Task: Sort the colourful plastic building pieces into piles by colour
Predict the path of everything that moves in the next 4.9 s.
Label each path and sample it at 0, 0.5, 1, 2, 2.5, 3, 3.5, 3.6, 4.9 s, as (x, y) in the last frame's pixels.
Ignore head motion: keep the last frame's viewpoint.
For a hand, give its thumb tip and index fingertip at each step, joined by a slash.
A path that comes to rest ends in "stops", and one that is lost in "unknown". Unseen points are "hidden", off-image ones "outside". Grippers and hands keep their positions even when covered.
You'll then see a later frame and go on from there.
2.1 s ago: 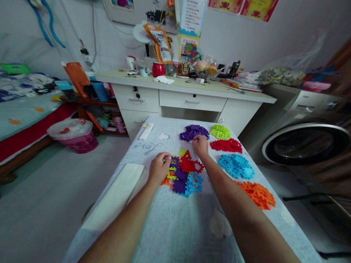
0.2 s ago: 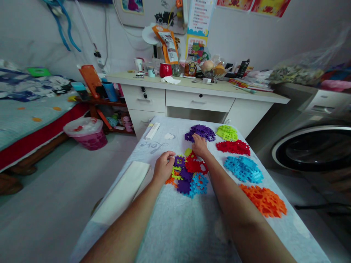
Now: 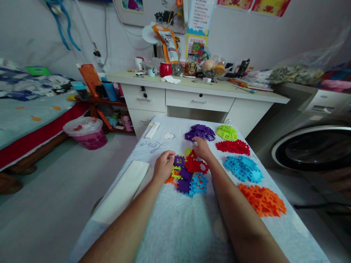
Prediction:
purple open-frame piece: (179, 161) (179, 160) (180, 157) (197, 136) hidden hidden hidden hidden hidden
red solid square piece: (192, 166) (192, 166) (192, 166) (192, 166) (192, 166) (192, 166) (192, 166) (191, 166) (235, 141)
right hand: (195, 146)/(191, 140) (184, 163)/(182, 157) (186, 156)/(186, 154) (200, 135)/(200, 133) (202, 134)/(202, 133) (198, 137)/(196, 131) (196, 151)/(193, 149) (196, 158)/(193, 156) (240, 141)/(240, 140)

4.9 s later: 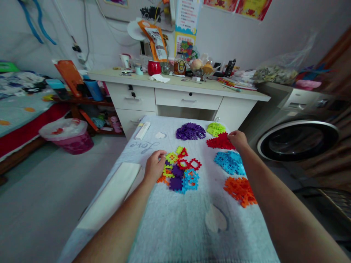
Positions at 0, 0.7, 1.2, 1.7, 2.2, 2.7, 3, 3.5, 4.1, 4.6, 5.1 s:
red square frame piece: (195, 164) (195, 164) (194, 163) (195, 160) (197, 156) (198, 155) (198, 156) (202, 150) (231, 138) hidden hidden
right hand: (229, 137)/(228, 136) (218, 140)/(216, 139) (198, 163)/(195, 159) (199, 159)/(198, 153) (196, 159)/(195, 158) (197, 159)/(200, 154) (196, 159)/(201, 153) (201, 153)/(205, 147) (231, 140)/(234, 138) (228, 137)/(228, 134) (189, 157)/(183, 149)

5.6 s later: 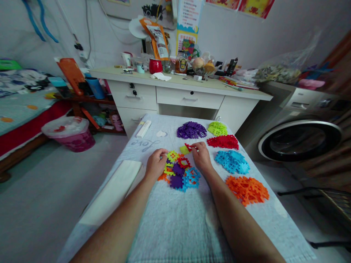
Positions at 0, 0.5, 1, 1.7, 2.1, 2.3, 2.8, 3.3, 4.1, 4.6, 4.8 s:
red triangular piece: (190, 147) (195, 150) (202, 145) (227, 136) hidden hidden hidden hidden hidden hidden hidden
red round-hole frame piece: (184, 162) (184, 162) (184, 162) (184, 162) (184, 162) (184, 162) (183, 161) (193, 154) (198, 152) hidden hidden
right hand: (193, 148)/(190, 147) (194, 153)/(197, 149) (204, 150)/(203, 145) (230, 139)/(228, 134) (229, 138)/(226, 133) (220, 138)/(217, 133) (182, 167)/(183, 159) (194, 152)/(193, 150) (200, 157)/(197, 149) (216, 143)/(210, 139) (216, 143)/(211, 140)

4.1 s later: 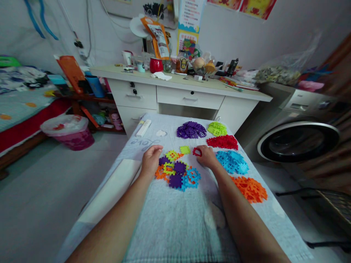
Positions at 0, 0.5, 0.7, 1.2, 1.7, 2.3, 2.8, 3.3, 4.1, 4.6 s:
purple solid square piece: (180, 168) (180, 168) (180, 168) (180, 168) (179, 167) (186, 146) (193, 132) (192, 130) hidden hidden
right hand: (199, 157)/(196, 149) (215, 143)/(210, 139) (215, 143)/(210, 141) (208, 143)/(204, 142) (179, 176)/(178, 163) (191, 147)/(191, 150) (196, 130)/(201, 129) (195, 132)/(197, 130) (190, 147)/(189, 145) (189, 153)/(186, 146)

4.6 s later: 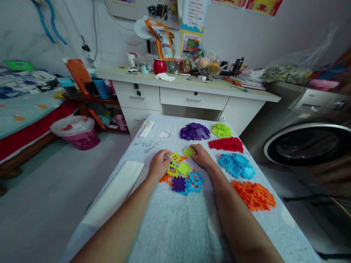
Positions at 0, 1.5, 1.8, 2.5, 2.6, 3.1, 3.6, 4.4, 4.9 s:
lime solid square piece: (189, 152) (221, 124) (221, 127) hidden hidden hidden hidden hidden hidden
lime patterned open piece: (175, 158) (175, 158) (175, 158) (175, 158) (175, 158) (173, 158) (171, 155) (197, 134) (224, 129)
left hand: (169, 157)/(171, 154) (171, 153)/(173, 153) (171, 153)/(173, 154) (169, 152)/(171, 151) (168, 151)/(170, 150) (165, 150)/(168, 149) (166, 144)/(168, 148) (167, 145)/(169, 149) (169, 147)/(170, 150)
right hand: (192, 156)/(189, 148) (225, 123)/(223, 122) (225, 126)/(222, 125) (213, 134)/(208, 133) (202, 144)/(197, 143) (180, 162)/(172, 154) (175, 158)/(175, 157) (203, 134)/(201, 134) (228, 131)/(226, 131)

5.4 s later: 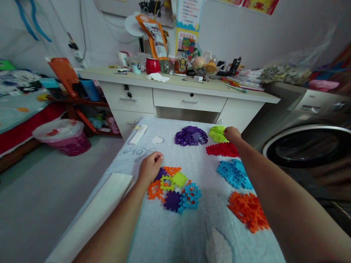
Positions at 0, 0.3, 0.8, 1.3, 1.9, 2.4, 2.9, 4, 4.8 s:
orange triangular piece: (172, 171) (172, 171) (172, 171) (168, 177) (214, 188) (243, 218) hidden hidden hidden
blue open-frame piece: (192, 193) (192, 193) (192, 193) (192, 193) (192, 193) (192, 193) (192, 193) (211, 182) (232, 174)
right hand: (226, 134)/(224, 134) (221, 134)/(218, 134) (177, 176)/(174, 169) (172, 176)/(173, 171) (216, 171)/(212, 171) (240, 198)/(235, 199) (232, 199)/(227, 193) (219, 184)/(212, 180) (235, 178)/(230, 173)

